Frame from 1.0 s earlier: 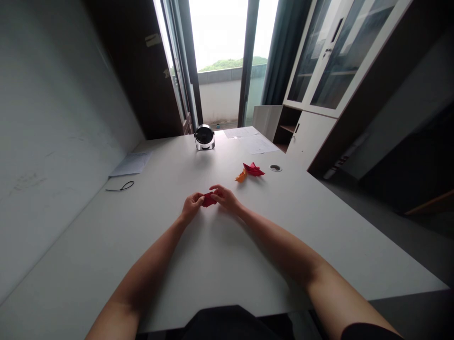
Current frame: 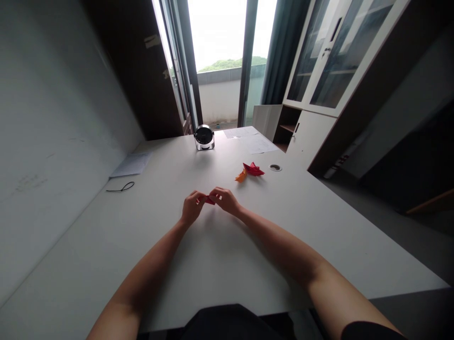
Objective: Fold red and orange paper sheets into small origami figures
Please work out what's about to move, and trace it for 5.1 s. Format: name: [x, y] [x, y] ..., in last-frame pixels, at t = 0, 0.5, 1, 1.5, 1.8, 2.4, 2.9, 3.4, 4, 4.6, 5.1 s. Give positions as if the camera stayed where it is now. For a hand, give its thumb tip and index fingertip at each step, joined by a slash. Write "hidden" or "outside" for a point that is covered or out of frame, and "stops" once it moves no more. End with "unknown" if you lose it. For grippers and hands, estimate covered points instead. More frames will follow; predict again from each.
red origami paper: [209, 199] [209, 201] [203, 195] [205, 196] [207, 196] [209, 197] [205, 196] [205, 195] [240, 175] stops
left hand: [206, 198]/[208, 199] [205, 198]/[205, 200] [191, 189]/[191, 191] [199, 192]/[198, 193] [202, 195]/[200, 194] [205, 197]/[205, 198] [203, 197]/[203, 196] [200, 194]/[201, 193] [196, 193]/[196, 195] [199, 198]/[199, 194] [204, 203]/[200, 189]
right hand: [212, 196]/[211, 198] [212, 195]/[212, 198] [217, 196]/[217, 197] [212, 201]/[209, 193] [213, 197]/[213, 198] [212, 197]/[213, 199] [211, 201]/[212, 201] [213, 199]/[214, 200] [240, 182]/[242, 180] [219, 195]/[219, 194] [215, 199]/[216, 187]

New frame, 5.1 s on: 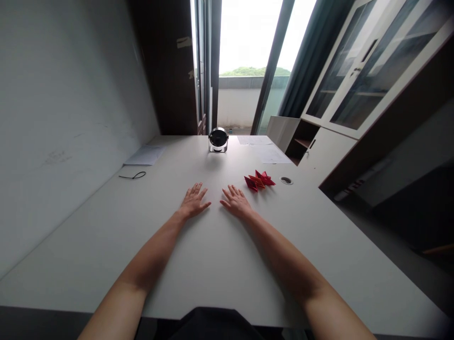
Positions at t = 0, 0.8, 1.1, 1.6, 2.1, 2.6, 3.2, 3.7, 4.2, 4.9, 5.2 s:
red origami paper: [253, 184] [253, 184] [253, 184] [253, 184] [253, 184] [253, 184] [254, 182] [232, 188] [216, 195] [207, 192] [203, 196]

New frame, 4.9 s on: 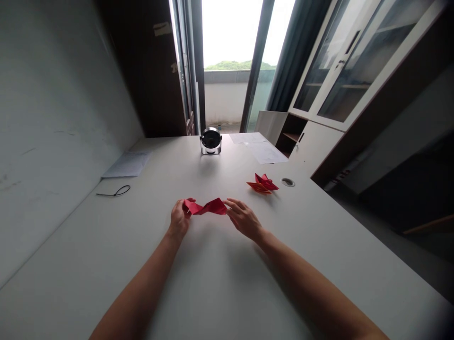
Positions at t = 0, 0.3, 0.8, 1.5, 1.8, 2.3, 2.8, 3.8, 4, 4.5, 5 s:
red origami paper: [206, 208] [201, 213] [207, 215] [213, 204] [209, 198] [210, 201] [208, 201] [181, 194] [177, 192] [164, 193] [164, 193]
orange origami paper: [258, 188] [258, 188] [258, 188] [258, 188] [258, 188] [258, 188] [258, 188] [258, 188] [258, 188] [256, 186] [225, 200]
left hand: [184, 200]/[187, 202] [185, 201]/[185, 206] [195, 190]/[193, 195] [211, 195]/[203, 185] [208, 196]/[206, 189] [197, 191]/[197, 189] [193, 190]/[193, 189] unknown
right hand: [231, 214]/[224, 215] [225, 216]/[223, 214] [205, 209]/[202, 207] [214, 199]/[215, 200] [215, 194]/[218, 197] [220, 191]/[222, 191] [216, 196]/[218, 199] [227, 185]/[228, 189] [241, 181]/[240, 182] [256, 184]/[254, 183] [223, 193]/[223, 195]

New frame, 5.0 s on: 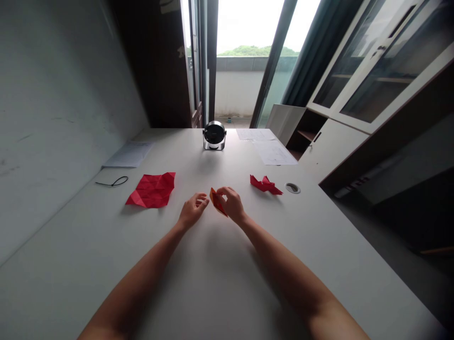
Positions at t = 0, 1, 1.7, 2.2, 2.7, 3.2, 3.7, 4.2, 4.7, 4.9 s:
orange origami paper: [218, 202] [209, 197] [208, 199] [206, 195] [202, 188] [200, 189] [214, 189] [213, 190] [211, 197] [212, 198]
left hand: [208, 201]/[208, 197] [201, 197]/[205, 198] [204, 199]/[206, 198] [197, 192]/[204, 192] [189, 191]/[192, 190] [190, 192]/[193, 190] [198, 199]/[200, 194] [199, 199]/[201, 199] stops
right hand: [218, 194]/[218, 196] [219, 193]/[221, 193] [213, 198]/[207, 194] [212, 198]/[210, 201] [226, 189]/[224, 192] [212, 199]/[212, 190] [220, 194]/[218, 195] [218, 195]/[216, 195] [216, 199]/[217, 202] [217, 199]/[218, 200]

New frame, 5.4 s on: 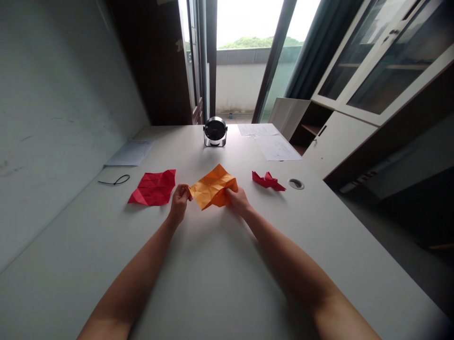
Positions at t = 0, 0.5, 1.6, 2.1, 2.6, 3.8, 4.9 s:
orange origami paper: [213, 188] [208, 187] hidden [148, 185] [151, 188] [157, 193] [157, 193]
red origami paper: [263, 181] [263, 181] [263, 181] [263, 181] [242, 182] [205, 198] [212, 205]
left hand: [190, 189]/[189, 189] [178, 185]/[179, 187] unknown
right hand: [224, 189]/[223, 187] [225, 189]/[227, 186] [229, 185]/[231, 188] [246, 179]/[245, 180] [243, 185]/[240, 184] [213, 202]/[211, 202] [220, 196]/[219, 194]

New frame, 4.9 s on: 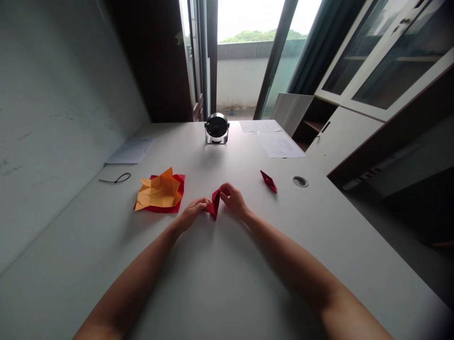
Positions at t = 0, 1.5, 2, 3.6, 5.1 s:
left hand: [207, 204]/[206, 209] [209, 202]/[212, 201] [209, 208]/[213, 204] stops
right hand: [222, 194]/[221, 193] [230, 184]/[232, 182] [224, 188]/[226, 188] [212, 203]/[208, 200] [211, 203]/[207, 201]

